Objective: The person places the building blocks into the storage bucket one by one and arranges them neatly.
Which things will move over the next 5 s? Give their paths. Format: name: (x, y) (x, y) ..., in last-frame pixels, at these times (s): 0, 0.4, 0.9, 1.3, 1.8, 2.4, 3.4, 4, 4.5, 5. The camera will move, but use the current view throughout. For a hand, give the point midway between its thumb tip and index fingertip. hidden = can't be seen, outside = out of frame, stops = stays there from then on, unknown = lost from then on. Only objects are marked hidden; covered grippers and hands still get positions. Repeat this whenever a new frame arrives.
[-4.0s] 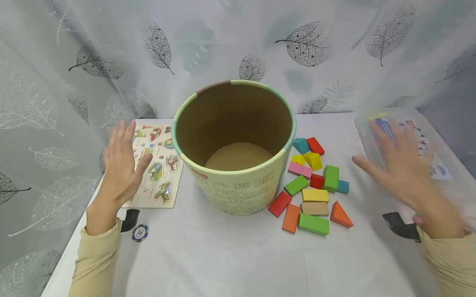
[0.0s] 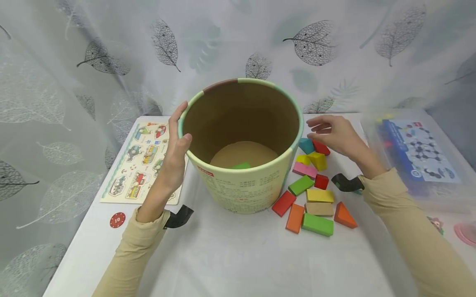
teal triangular block: (306, 145) (305, 146) (312, 128) (300, 81) (245, 148) stops
red triangular block: (321, 148) (321, 148) (321, 148) (321, 148) (321, 148) (321, 148) (334, 101) (274, 101) (255, 162) (255, 162)
right hand: (310, 129) (305, 143) (313, 127) (307, 82) (276, 100) (320, 125) (332, 99) (273, 102) (295, 100) (321, 149)

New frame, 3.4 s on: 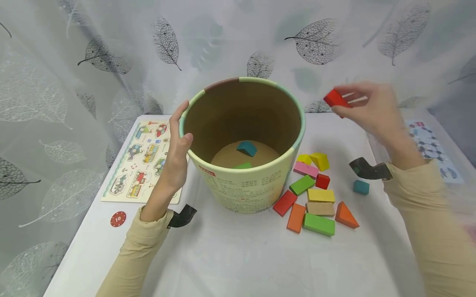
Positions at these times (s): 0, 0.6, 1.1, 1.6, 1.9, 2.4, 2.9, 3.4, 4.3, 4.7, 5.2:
red triangular block: (336, 101) (276, 101) (257, 161) stops
yellow triangular block: (321, 161) (321, 161) (321, 161) (321, 161) (320, 158) (333, 141) (315, 91) (262, 107) (265, 150) stops
small yellow cube: (304, 159) (304, 159) (304, 159) (304, 159) (304, 159) (304, 159) (304, 159) (304, 159) (304, 159) (302, 157) (314, 151)
right hand: (335, 98) (275, 102) (298, 100) (322, 148) (319, 160) (334, 142) (317, 96) (266, 110) (319, 121) (305, 156) (315, 151)

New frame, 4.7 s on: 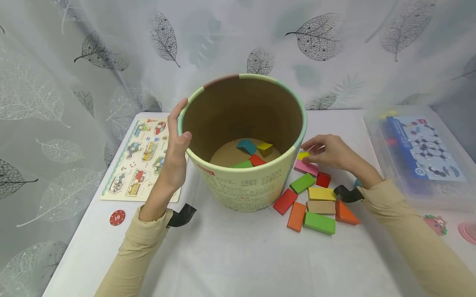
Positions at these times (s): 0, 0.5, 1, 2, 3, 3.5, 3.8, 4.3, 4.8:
small yellow cube: (303, 155) (315, 149) (329, 84) hidden hidden hidden hidden hidden hidden
pink rectangular block: (306, 167) (306, 167) (306, 167) (306, 167) (309, 165) (334, 99) (287, 93) hidden hidden
right hand: (306, 154) (316, 149) (330, 91) (318, 124) (313, 165) (335, 105) (295, 98) (286, 105) (324, 127)

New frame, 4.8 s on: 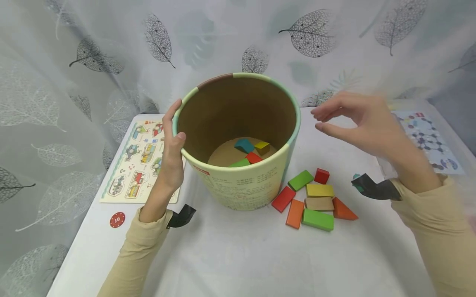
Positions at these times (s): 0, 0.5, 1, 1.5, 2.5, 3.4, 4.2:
green rectangular block: (300, 181) (300, 180) (302, 172) (306, 165) (275, 113) (224, 162) (224, 162)
right hand: (318, 124) (303, 183) (303, 175) (307, 164) (281, 97) (327, 176) (329, 179)

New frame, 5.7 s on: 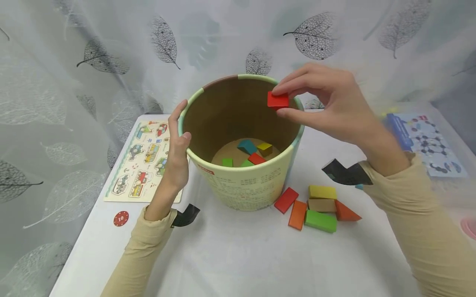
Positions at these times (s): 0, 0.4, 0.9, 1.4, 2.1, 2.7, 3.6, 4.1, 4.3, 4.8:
small teal cube: (360, 186) (360, 186) (360, 186) (360, 186) (361, 185) (343, 106) (272, 154) hidden hidden hidden
right hand: (285, 106) (277, 108) (302, 113) (362, 167) (357, 186) (343, 112) (277, 111) (330, 146) (343, 173) (344, 210)

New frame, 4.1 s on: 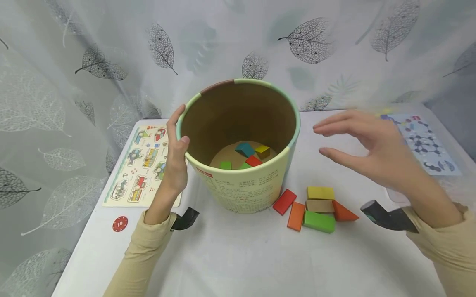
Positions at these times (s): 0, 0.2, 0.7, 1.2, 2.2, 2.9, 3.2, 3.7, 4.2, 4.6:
orange triangular block: (344, 212) (344, 212) (344, 210) (354, 192) (268, 107) hidden hidden hidden hidden hidden
yellow rectangular block: (321, 193) (321, 193) (321, 193) (321, 193) (321, 193) (321, 193) (321, 193) (320, 192) (321, 186) (339, 139)
right hand: (324, 147) (338, 174) (340, 210) (353, 194) (270, 113) (296, 110) (323, 156) (322, 194) (319, 189) (339, 144)

